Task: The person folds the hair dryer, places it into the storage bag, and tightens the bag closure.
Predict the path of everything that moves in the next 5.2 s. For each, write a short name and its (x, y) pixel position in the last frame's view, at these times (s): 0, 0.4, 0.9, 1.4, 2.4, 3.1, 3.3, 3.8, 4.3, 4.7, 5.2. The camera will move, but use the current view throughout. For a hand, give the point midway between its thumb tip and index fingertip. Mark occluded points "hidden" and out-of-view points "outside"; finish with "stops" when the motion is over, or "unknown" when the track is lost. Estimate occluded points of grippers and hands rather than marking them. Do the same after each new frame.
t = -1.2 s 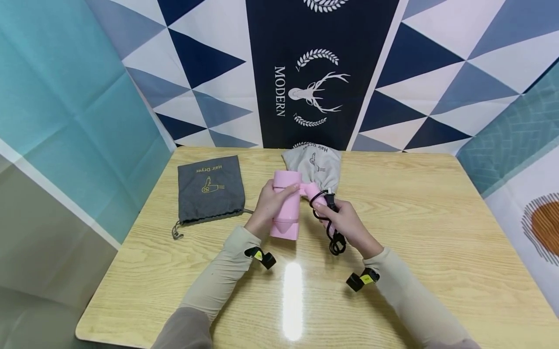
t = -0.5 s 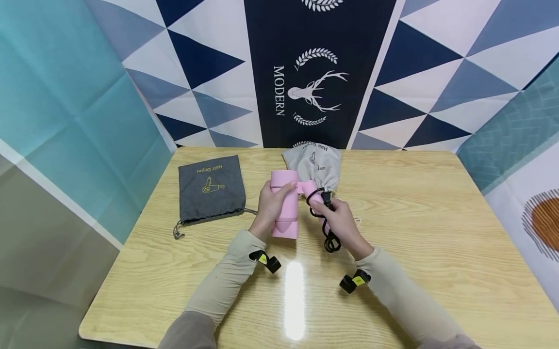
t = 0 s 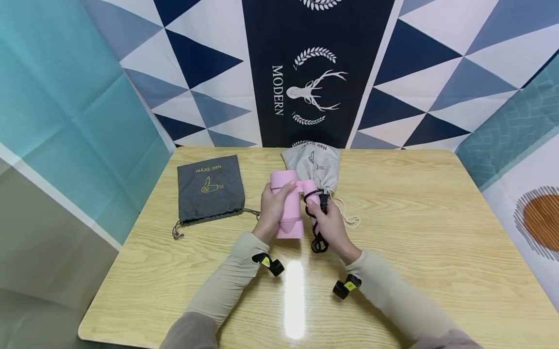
left hand: (298, 182) (302, 180) (301, 181) (299, 182) (292, 180) (296, 181) (298, 183) (298, 189) (285, 190) (274, 191) (255, 191)

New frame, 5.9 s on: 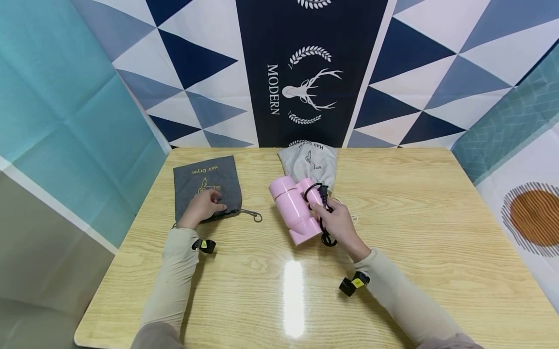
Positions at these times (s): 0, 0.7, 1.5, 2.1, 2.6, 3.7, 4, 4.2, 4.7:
pink hair dryer: (300, 208) (300, 209) (301, 210) (301, 211) (302, 212) (297, 219) (295, 219) (295, 220) (289, 222)
dark gray drawstring bag: (207, 189) (207, 189) (208, 188) (214, 189) (221, 192) (226, 195) (229, 196) (231, 196) (236, 198)
left hand: (233, 201) (219, 213) (218, 214) (235, 209) (248, 208) (252, 192) (257, 191) (259, 191) (264, 190)
right hand: (323, 207) (323, 209) (323, 208) (322, 208) (324, 209) (320, 216) (320, 217) (319, 218) (313, 218)

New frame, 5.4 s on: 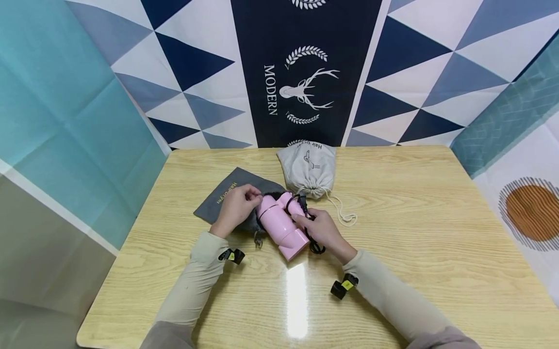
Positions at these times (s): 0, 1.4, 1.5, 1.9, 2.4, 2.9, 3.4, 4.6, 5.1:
pink hair dryer: (286, 225) (283, 225) (283, 225) (282, 224) (282, 224) (280, 224) (281, 225) (276, 224) (273, 222)
dark gray drawstring bag: (238, 200) (241, 201) (241, 201) (247, 198) (250, 196) stops
left hand: (270, 196) (281, 196) (283, 196) (285, 192) (293, 192) (286, 204) (279, 207) (285, 207) (286, 209)

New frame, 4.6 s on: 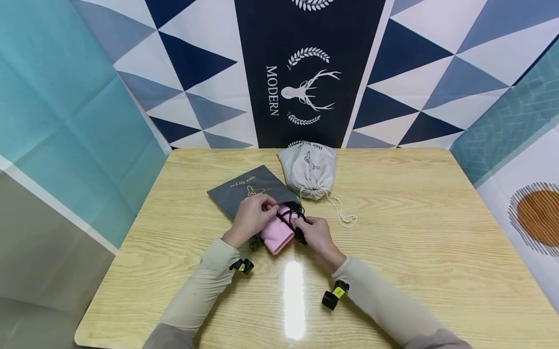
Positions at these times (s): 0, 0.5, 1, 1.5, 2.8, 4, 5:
pink hair dryer: (277, 224) (274, 222) hidden hidden hidden (265, 222) (262, 196)
dark gray drawstring bag: (253, 198) (255, 196) (256, 196) (258, 196) (258, 197) (263, 196) (269, 186)
left hand: (285, 207) (287, 209) (291, 212) (289, 214) (288, 217) (264, 219) (245, 185)
right hand: (304, 224) (301, 218) (288, 212) (300, 221) (301, 211) (319, 212) (312, 185)

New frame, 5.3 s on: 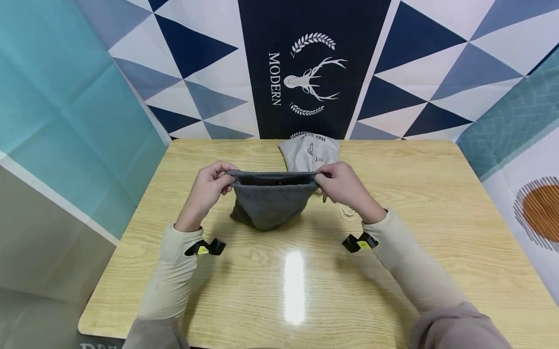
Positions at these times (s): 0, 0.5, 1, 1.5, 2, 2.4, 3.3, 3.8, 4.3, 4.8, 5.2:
pink hair dryer: (271, 199) (284, 214) (298, 230) (287, 223) (279, 208) (273, 217) (273, 217) hidden hidden hidden hidden
dark gray drawstring bag: (273, 199) (274, 204) (286, 227) (271, 205) (265, 192) (265, 193) stops
left hand: (245, 172) (250, 191) (261, 235) (258, 228) (255, 211) (252, 221) (232, 216) (224, 215) (211, 213) (212, 210) (209, 208)
right hand: (328, 182) (343, 193) (346, 226) (335, 219) (326, 207) (325, 216) (335, 210) (350, 210) (357, 209) (361, 208) (364, 205)

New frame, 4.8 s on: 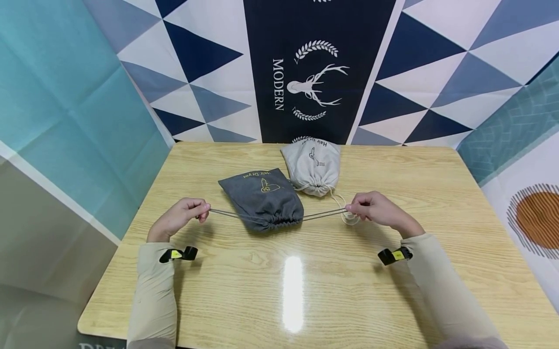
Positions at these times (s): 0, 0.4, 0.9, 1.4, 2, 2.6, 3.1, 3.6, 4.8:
dark gray drawstring bag: (264, 199) (264, 199) (263, 196) (263, 194) (263, 191) (263, 193) (261, 193) (257, 184) (256, 183)
left hand: (215, 211) (212, 209) (209, 202) (210, 189) (201, 184) (199, 187) (199, 189) (198, 184) (197, 189)
right hand: (362, 212) (365, 208) (365, 201) (364, 196) (366, 190) (373, 190) (361, 196) (350, 187) (356, 185)

